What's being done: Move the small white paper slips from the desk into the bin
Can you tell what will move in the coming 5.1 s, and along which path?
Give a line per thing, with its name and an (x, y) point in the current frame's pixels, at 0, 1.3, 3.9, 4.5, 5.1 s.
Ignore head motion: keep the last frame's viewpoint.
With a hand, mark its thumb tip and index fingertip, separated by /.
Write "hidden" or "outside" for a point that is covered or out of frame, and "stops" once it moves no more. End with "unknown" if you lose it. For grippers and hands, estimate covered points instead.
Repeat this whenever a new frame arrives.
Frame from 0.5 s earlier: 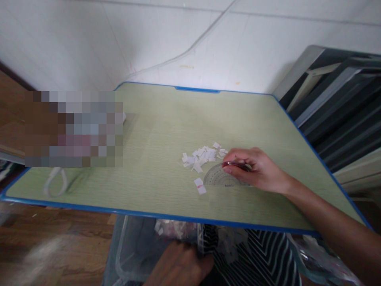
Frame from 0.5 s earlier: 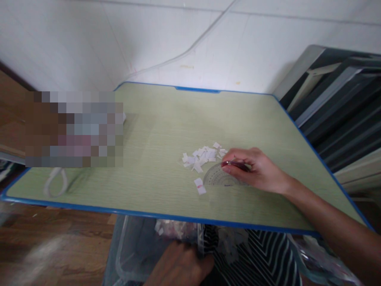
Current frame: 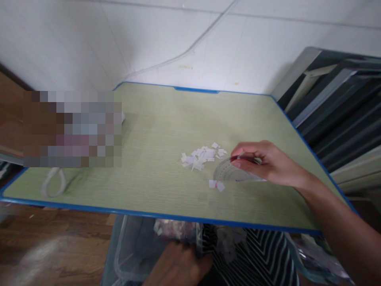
clear plastic protractor: (238, 170) (227, 193) (215, 162) (224, 164) (216, 159)
left hand: (196, 263)/(200, 274) (198, 274)/(203, 274) (204, 264)/(201, 272) unknown
right hand: (233, 162)/(236, 167) (222, 186)/(236, 183) (214, 156)/(206, 156) (220, 155)/(215, 157) (213, 152)/(208, 152)

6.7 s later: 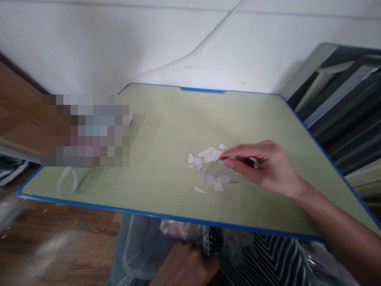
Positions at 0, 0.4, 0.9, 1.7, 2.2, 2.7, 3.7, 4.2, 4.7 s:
clear plastic protractor: (225, 172) (237, 171) (225, 179) (262, 219) (240, 156) (247, 170) (258, 193) (267, 207) (236, 186)
left hand: (205, 270)/(209, 272) (204, 275)/(209, 275) (205, 274)/(208, 273) (205, 272)/(209, 274) (203, 270)/(206, 273) (204, 273)/(208, 273) (205, 278)/(209, 278) (203, 273)/(208, 274) (204, 274)/(210, 273)
right hand: (225, 162)/(219, 164) (231, 159)/(230, 164) (222, 174)/(223, 173) (255, 222)/(265, 206) (237, 147)/(233, 152) (237, 158)/(234, 162) (246, 183)/(244, 187) (253, 197)/(254, 199) (228, 180)/(240, 178)

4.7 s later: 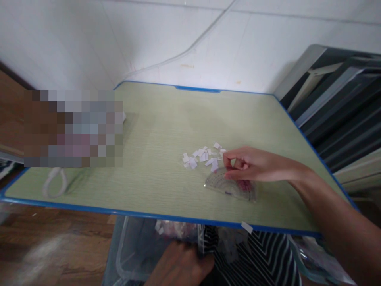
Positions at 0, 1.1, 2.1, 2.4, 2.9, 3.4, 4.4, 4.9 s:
clear plastic protractor: (230, 184) (235, 197) (195, 196) (186, 206) (214, 159) (213, 162) (230, 174) (239, 185)
left hand: (199, 273)/(205, 271) (198, 275)/(204, 273) (205, 272)/(206, 274) (203, 273)/(206, 273) (204, 268)/(204, 276) (206, 264)/(204, 273) (206, 269)/(202, 274) (203, 272)/(204, 271)
right hand: (223, 179)/(234, 176) (224, 190)/(226, 189) (192, 188)/(191, 185) (188, 199)/(181, 194) (220, 152)/(208, 150) (214, 156)/(206, 155) (225, 169)/(218, 172) (230, 177)/(224, 182)

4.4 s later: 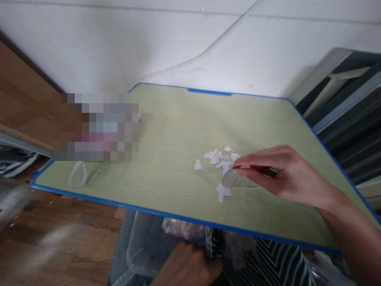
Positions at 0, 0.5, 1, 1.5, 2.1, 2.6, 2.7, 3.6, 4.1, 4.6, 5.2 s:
clear plastic protractor: (243, 178) (251, 190) (263, 214) (256, 176) (249, 162) (251, 162) (247, 162) (258, 172) stops
left hand: (211, 273)/(208, 277) (208, 276)/(209, 275) (206, 278)/(210, 277) (204, 272)/(209, 277) (203, 273)/(208, 276) (206, 273)/(208, 275) (205, 273)/(208, 275) (206, 278)/(210, 277) (205, 276)/(211, 276) (204, 277)/(212, 276) (202, 272)/(215, 272)
right hand: (237, 173)/(230, 175) (243, 182)/(235, 186) (251, 200)/(244, 203) (245, 162)/(240, 168) (245, 152)/(240, 157) (243, 153)/(238, 158) (241, 155)/(236, 159) (249, 160)/(244, 164) (251, 164)/(245, 169) (250, 162)/(244, 166) (249, 162)/(244, 166)

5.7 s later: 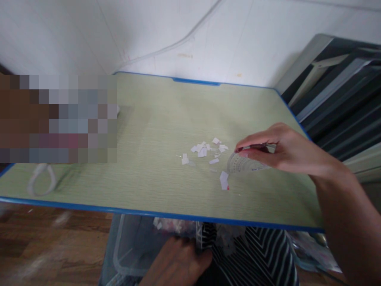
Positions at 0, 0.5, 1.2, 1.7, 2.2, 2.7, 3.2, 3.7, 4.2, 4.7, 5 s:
clear plastic protractor: (246, 162) (247, 157) (248, 158) (248, 162) (245, 162) (242, 162) (225, 167) (240, 164) (225, 159) (215, 165) (216, 165)
white paper slip with red corner: (225, 184) (225, 184) (225, 184) (225, 184) (236, 197) (248, 212) stops
left hand: (194, 266)/(208, 262) (195, 264)/(207, 264) (195, 265)/(208, 264) (195, 264)/(209, 264) (195, 267)/(208, 264) (196, 266)/(208, 263) (198, 266)/(208, 261) (197, 265)/(209, 261) (198, 265)/(207, 263) (200, 268)/(203, 269) (200, 265)/(202, 268)

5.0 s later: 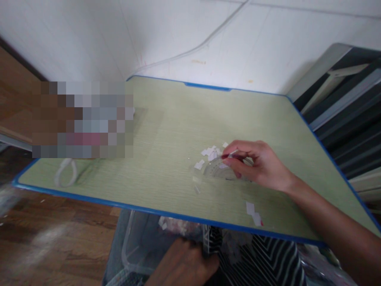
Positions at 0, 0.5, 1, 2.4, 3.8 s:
clear plastic protractor: (227, 169) (237, 164) (274, 183) (209, 188) (171, 201)
right hand: (223, 158)/(225, 160) (228, 156)/(229, 160) (262, 179)/(268, 179) (208, 177)/(212, 174) (170, 197)/(161, 191)

